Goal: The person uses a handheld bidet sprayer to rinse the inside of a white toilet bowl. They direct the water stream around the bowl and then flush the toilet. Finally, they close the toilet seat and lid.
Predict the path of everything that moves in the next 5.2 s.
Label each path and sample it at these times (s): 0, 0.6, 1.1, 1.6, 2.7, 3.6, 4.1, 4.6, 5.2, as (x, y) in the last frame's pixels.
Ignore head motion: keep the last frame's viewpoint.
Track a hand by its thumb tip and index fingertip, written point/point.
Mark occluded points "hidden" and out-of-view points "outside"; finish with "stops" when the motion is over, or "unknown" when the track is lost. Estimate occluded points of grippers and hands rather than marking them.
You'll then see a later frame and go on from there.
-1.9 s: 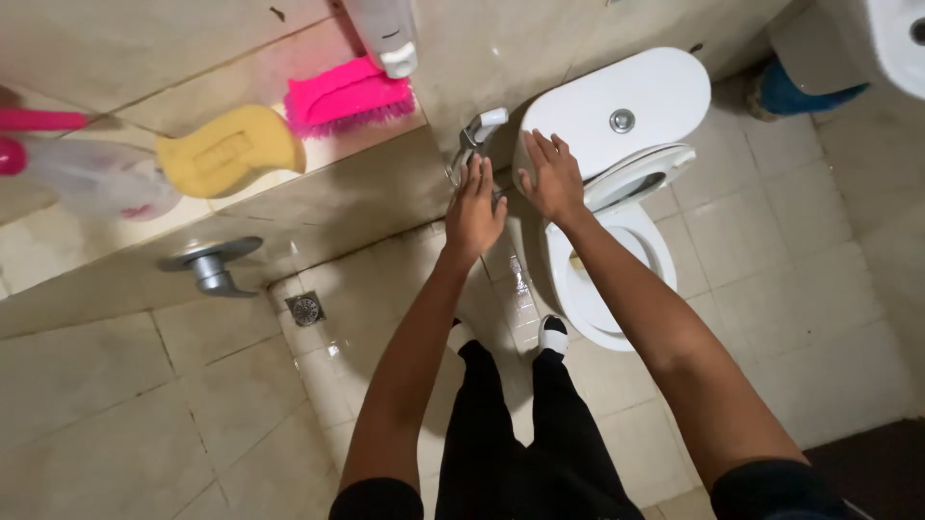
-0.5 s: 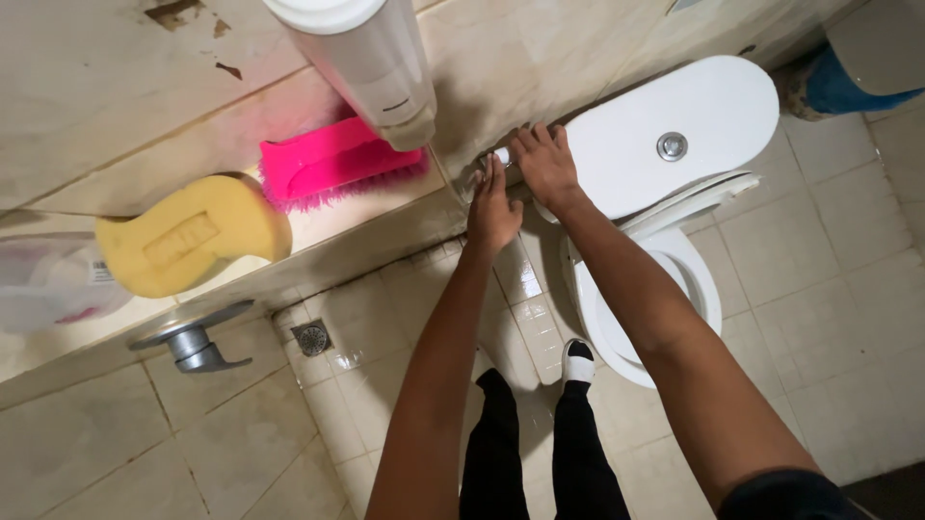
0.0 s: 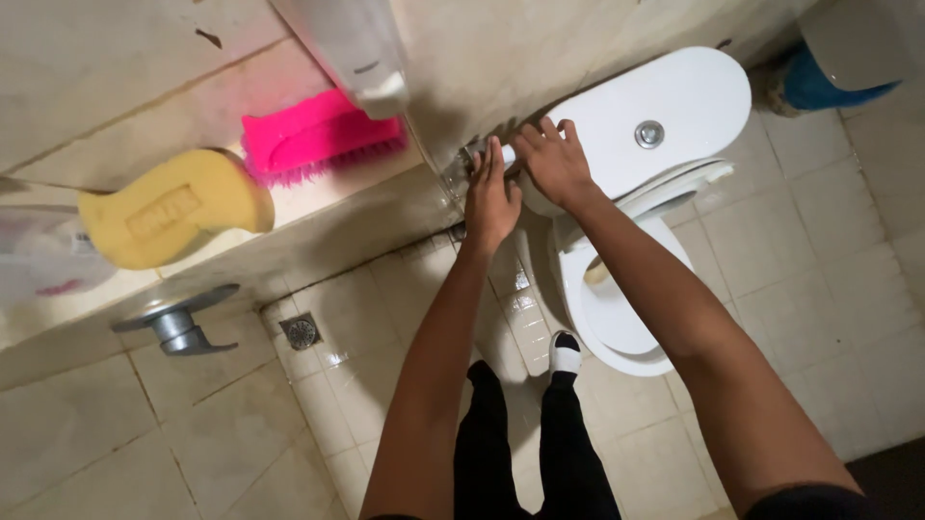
white handheld bidet sprayer: (507, 156) (552, 270) (714, 426) outside outside outside outside outside outside
left hand: (514, 184)/(493, 138) (534, 217)/(525, 196) (600, 250)/(592, 226) (649, 291)/(615, 259) (596, 450)/(585, 400) (687, 506)/(680, 458) outside/(652, 480) outside/(585, 479) outside/(573, 487)
right hand: (524, 161)/(520, 142) (544, 222)/(529, 192) (563, 259)/(573, 212) (571, 258)/(592, 229) (570, 432)/(583, 402) (657, 476)/(658, 447) (640, 503)/(642, 465) (586, 513)/(589, 483) (561, 501)/(573, 466)

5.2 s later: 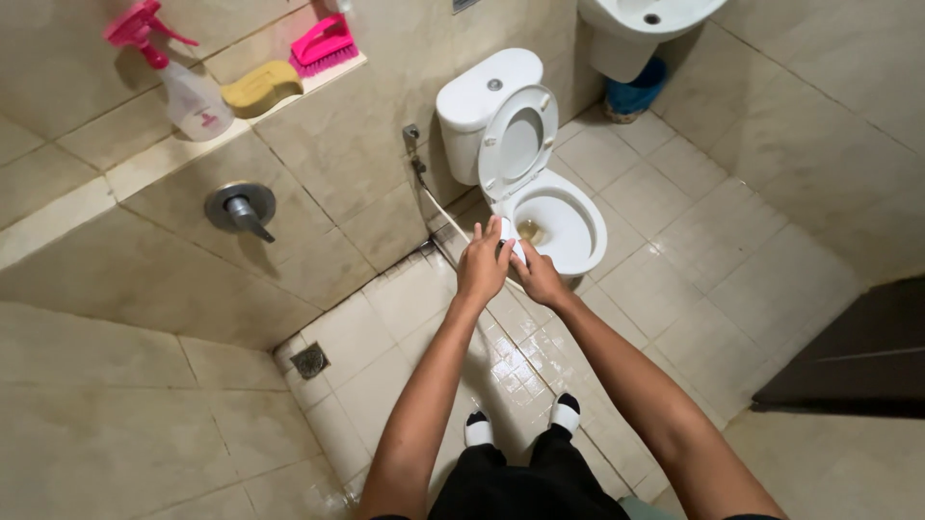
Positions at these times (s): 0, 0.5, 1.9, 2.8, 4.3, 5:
white handheld bidet sprayer: (512, 238) (514, 248) (512, 266) (490, 262) (514, 250) (534, 238)
left hand: (512, 242)/(500, 219) (515, 250)/(505, 226) (513, 266)/(504, 244) (490, 264)/(479, 243) (512, 251)/(504, 227) (534, 240)/(526, 216)
right hand: (510, 256)/(511, 240) (511, 265)/(515, 255) (508, 278)/(509, 266) (488, 277)/(489, 268) (510, 264)/(512, 251) (527, 253)/(528, 252)

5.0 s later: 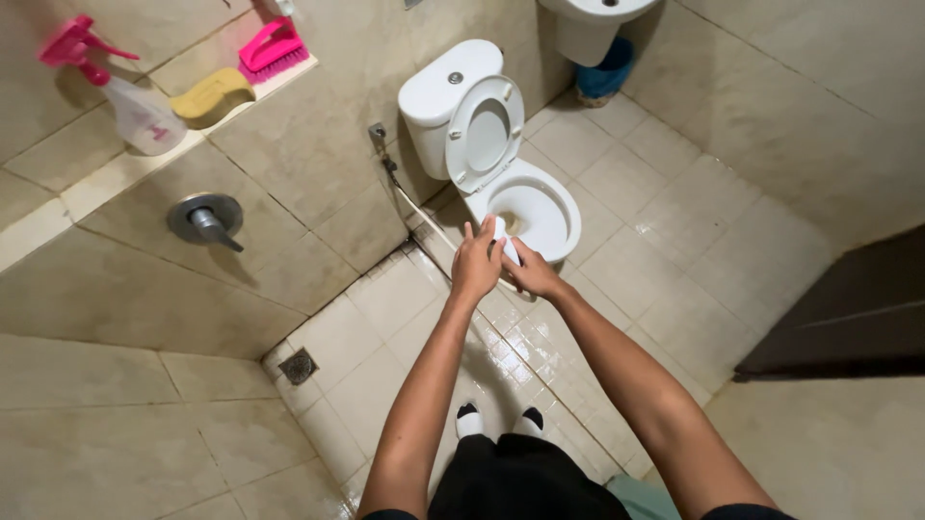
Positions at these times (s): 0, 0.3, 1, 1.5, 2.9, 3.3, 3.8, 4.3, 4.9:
white handheld bidet sprayer: (504, 238) (510, 240) (510, 246) (494, 258) (501, 288) (522, 293) (510, 294) (488, 293) (450, 292)
left hand: (503, 241)/(494, 217) (511, 239)/(499, 218) (509, 248)/(497, 227) (493, 259)/(483, 237) (500, 287)/(499, 264) (521, 293)/(523, 270) (511, 292)/(512, 271) (486, 292)/(485, 272) (448, 292)/(445, 273)
right hand: (498, 254)/(501, 252) (507, 254)/(505, 245) (506, 262)/(505, 256) (490, 270)/(488, 270) (493, 296)/(491, 303) (512, 301)/(507, 305) (504, 302)/(497, 307) (483, 302)/(482, 309) (445, 302)/(445, 302)

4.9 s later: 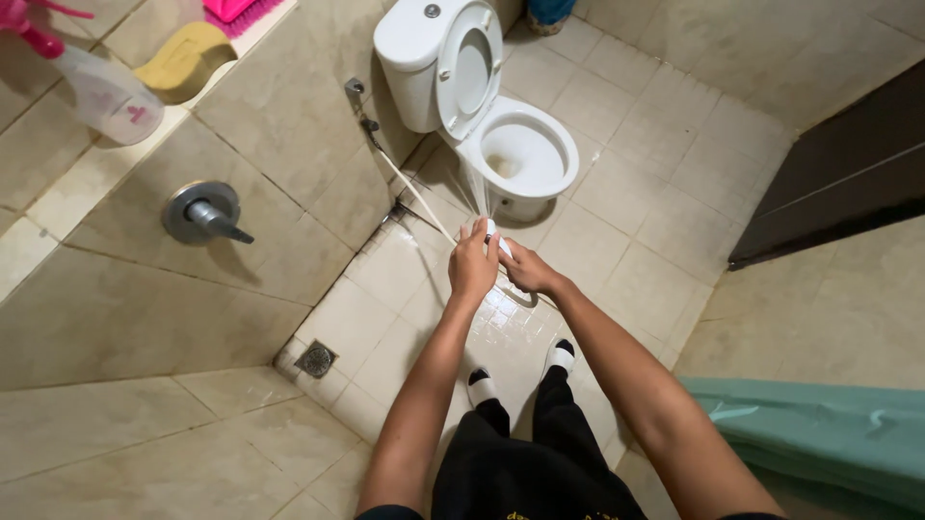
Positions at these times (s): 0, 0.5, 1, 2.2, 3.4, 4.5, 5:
white handheld bidet sprayer: (496, 237) (473, 236) (472, 212) (542, 227) (530, 227) (538, 227) (540, 220)
left hand: (496, 236)/(486, 218) (470, 235)/(458, 218) (469, 210)/(459, 193) (542, 222)/(538, 204) (530, 222)/(520, 206) (539, 222)/(527, 206) (541, 215)/(527, 199)
right hand: (494, 247)/(490, 249) (471, 249)/(477, 253) (469, 224)/(475, 230) (537, 236)/(537, 244) (527, 236)/(524, 244) (536, 236)/(533, 247) (538, 228)/(534, 240)

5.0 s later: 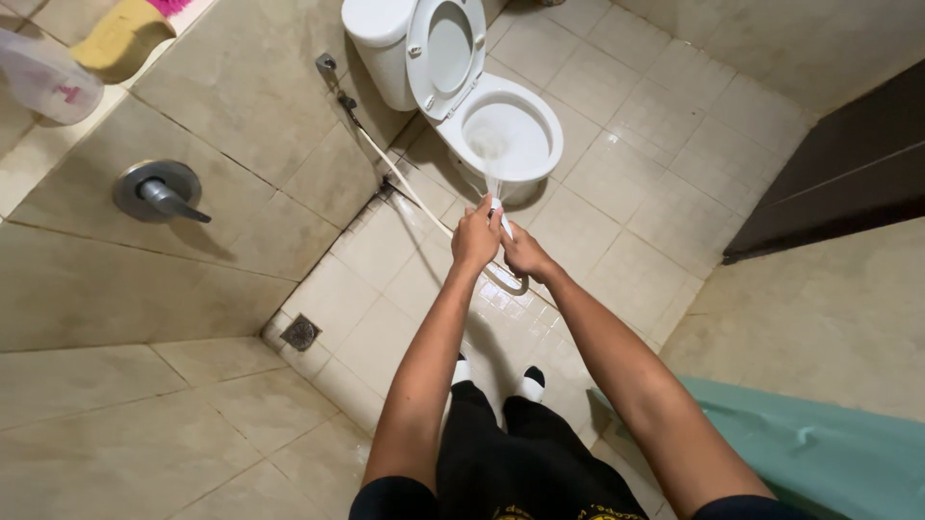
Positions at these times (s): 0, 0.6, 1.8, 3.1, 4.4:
white handheld bidet sprayer: (500, 215) (485, 213) (485, 217) (479, 220) (519, 219)
left hand: (500, 211)/(489, 193) (482, 207)/(475, 189) (483, 213)/(477, 194) (480, 215)/(473, 198) (518, 215)/(519, 197)
right hand: (497, 224)/(494, 236) (482, 222)/(476, 218) (480, 226)/(479, 228) (475, 228)/(470, 235) (511, 228)/(510, 234)

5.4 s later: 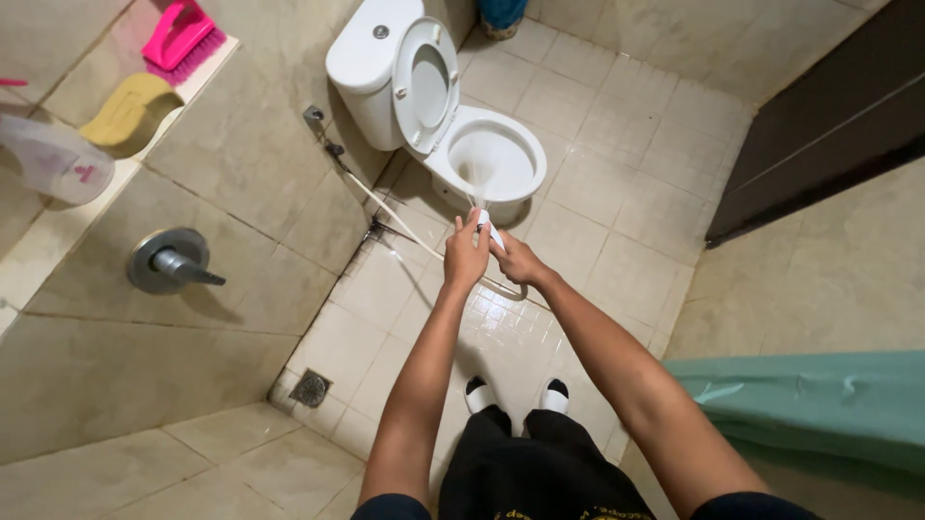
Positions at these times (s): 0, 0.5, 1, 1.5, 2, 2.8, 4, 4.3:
white handheld bidet sprayer: (490, 227) (471, 236) (481, 235) (510, 231) (516, 236) (493, 254) (468, 283) (463, 291)
left hand: (487, 226)/(480, 210) (467, 235)/(458, 219) (481, 234)/(469, 218) (512, 230)/(500, 213) (519, 236)/(506, 217) (493, 255)/(479, 239) (468, 290)/(447, 276) (463, 297)/(442, 285)
right hand: (486, 238)/(488, 246) (468, 248)/(464, 240) (479, 247)/(485, 253) (509, 243)/(506, 245) (514, 248)/(509, 249) (492, 267)/(493, 265) (473, 298)/(475, 292) (470, 306)/(472, 299)

